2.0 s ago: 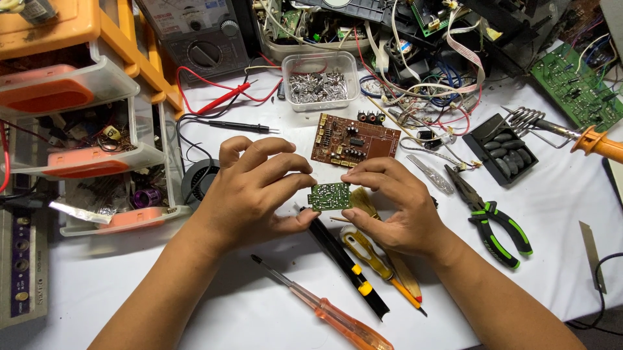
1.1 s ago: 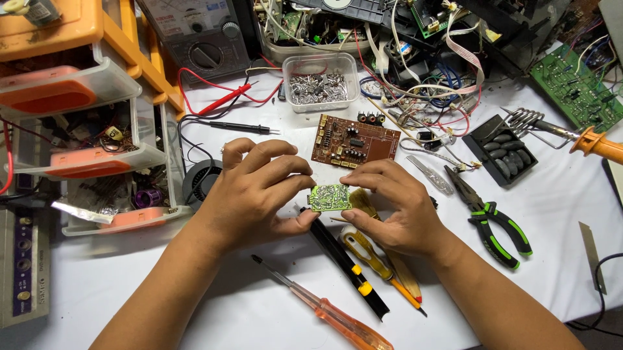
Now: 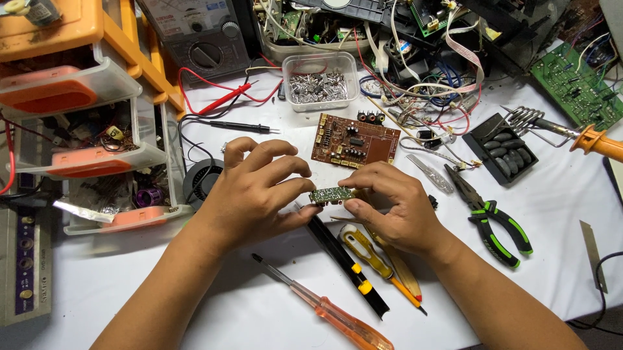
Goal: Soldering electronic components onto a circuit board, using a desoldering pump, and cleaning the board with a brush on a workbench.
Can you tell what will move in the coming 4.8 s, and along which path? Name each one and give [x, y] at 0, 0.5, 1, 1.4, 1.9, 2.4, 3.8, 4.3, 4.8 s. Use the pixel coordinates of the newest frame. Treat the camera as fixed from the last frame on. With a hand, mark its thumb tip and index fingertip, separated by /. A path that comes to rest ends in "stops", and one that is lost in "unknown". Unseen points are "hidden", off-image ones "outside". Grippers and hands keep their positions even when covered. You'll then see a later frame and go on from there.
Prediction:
left hand: [318, 200]/[303, 189] [325, 212]/[315, 175] [322, 204]/[307, 183] stops

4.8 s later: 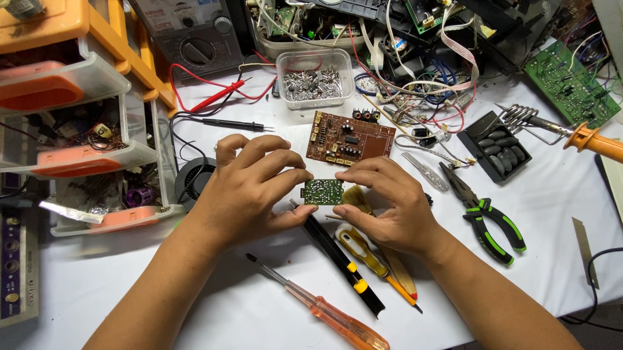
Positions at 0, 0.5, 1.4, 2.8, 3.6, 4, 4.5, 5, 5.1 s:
right hand: [337, 207]/[340, 175] [336, 207]/[338, 175] [336, 206]/[338, 175] [349, 201]/[352, 192] [337, 205]/[340, 171] [333, 203]/[332, 175] [332, 206]/[330, 178] stops

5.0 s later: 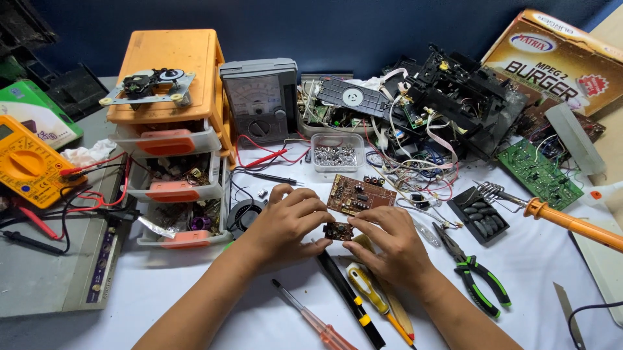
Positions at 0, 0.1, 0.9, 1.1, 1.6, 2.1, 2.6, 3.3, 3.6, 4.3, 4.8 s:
small green circuit board: [339, 231] [339, 230] [343, 227] [344, 227] [348, 225] [350, 222] [344, 224] [343, 222] [343, 222] [326, 226] [317, 220]
thin solder wire: hidden hidden hidden hidden hidden [303, 222] [302, 213] [303, 213] [304, 213] [297, 225] [301, 210]
left hand: [330, 237]/[331, 220] [330, 236]/[332, 220] [334, 237]/[336, 203] [325, 220]/[329, 194] [314, 216]/[329, 198] [287, 207]/[315, 194] [292, 226]/[290, 214] [276, 211]/[293, 220] [290, 227]/[297, 225] [283, 241]/[286, 241] [294, 219]/[296, 217]
right hand: [348, 242]/[348, 220] [347, 242]/[348, 220] [353, 240]/[354, 220] [355, 241]/[356, 220] [359, 241]/[359, 220] [359, 239]/[361, 220] [352, 240]/[355, 220] [351, 238]/[354, 217] [352, 238]/[354, 217] [338, 235]/[338, 218] [329, 230]/[328, 214]

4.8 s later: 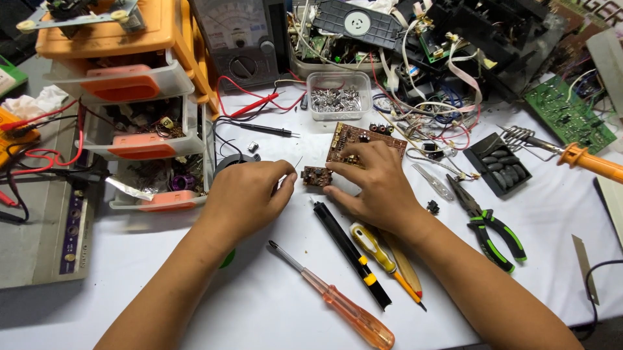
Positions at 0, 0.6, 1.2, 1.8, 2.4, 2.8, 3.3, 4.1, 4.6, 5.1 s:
small green circuit board: [316, 176] [322, 176] [324, 185] [320, 190] [307, 188] [301, 186] [297, 190] stops
large brown and green circuit board: [366, 147] [366, 147] [366, 147] [366, 147] [366, 147] [368, 148] [377, 140] [371, 161] [348, 157] [346, 169]
thin solder wire: [297, 164] [291, 174] [285, 185] hidden hidden hidden hidden hidden hidden hidden
left hand: [289, 176]/[292, 173] [293, 174]/[309, 150] [305, 185]/[310, 176] [304, 179]/[305, 179] [297, 177]/[294, 173] [287, 172]/[284, 169] [290, 171]/[289, 159] [345, 167]/[345, 158] [325, 161]/[324, 156] [312, 166]/[318, 141]
right hand: [330, 187]/[329, 168] [330, 189]/[334, 166] [335, 195]/[331, 174] [338, 185]/[332, 189] [391, 142]/[390, 129] [369, 161]/[370, 152] [384, 145]/[385, 144] [406, 126]/[380, 141] [397, 163]/[395, 135] [395, 168]/[392, 145]

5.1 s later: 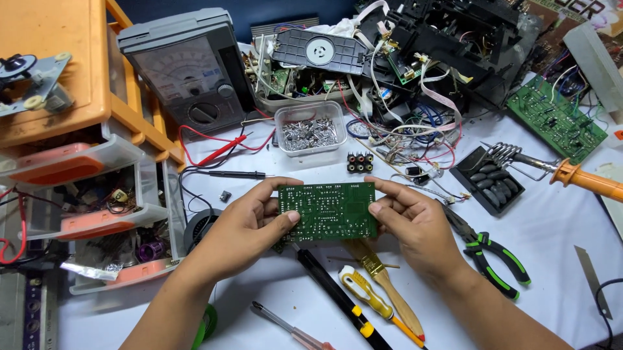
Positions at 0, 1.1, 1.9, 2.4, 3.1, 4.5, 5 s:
large brown and green circuit board: [327, 211] [297, 196] [280, 185] [274, 181] [271, 176] [278, 167] [279, 170]
wooden-handled paintbrush: [384, 282] [384, 282] [389, 274] [409, 211] [361, 225] [338, 279] [333, 286]
left hand: [287, 218]/[292, 187] [286, 207]/[289, 168] [273, 201]/[264, 162] [270, 199]/[270, 157] [264, 193]/[260, 151] [268, 196]/[259, 153] [273, 199]/[266, 155]
right hand: [378, 207]/[373, 180] [415, 298]/[411, 274] [401, 298]/[391, 264] [422, 234]/[426, 203] [341, 231]/[338, 218] [287, 268]/[292, 255] [287, 272]/[292, 260]

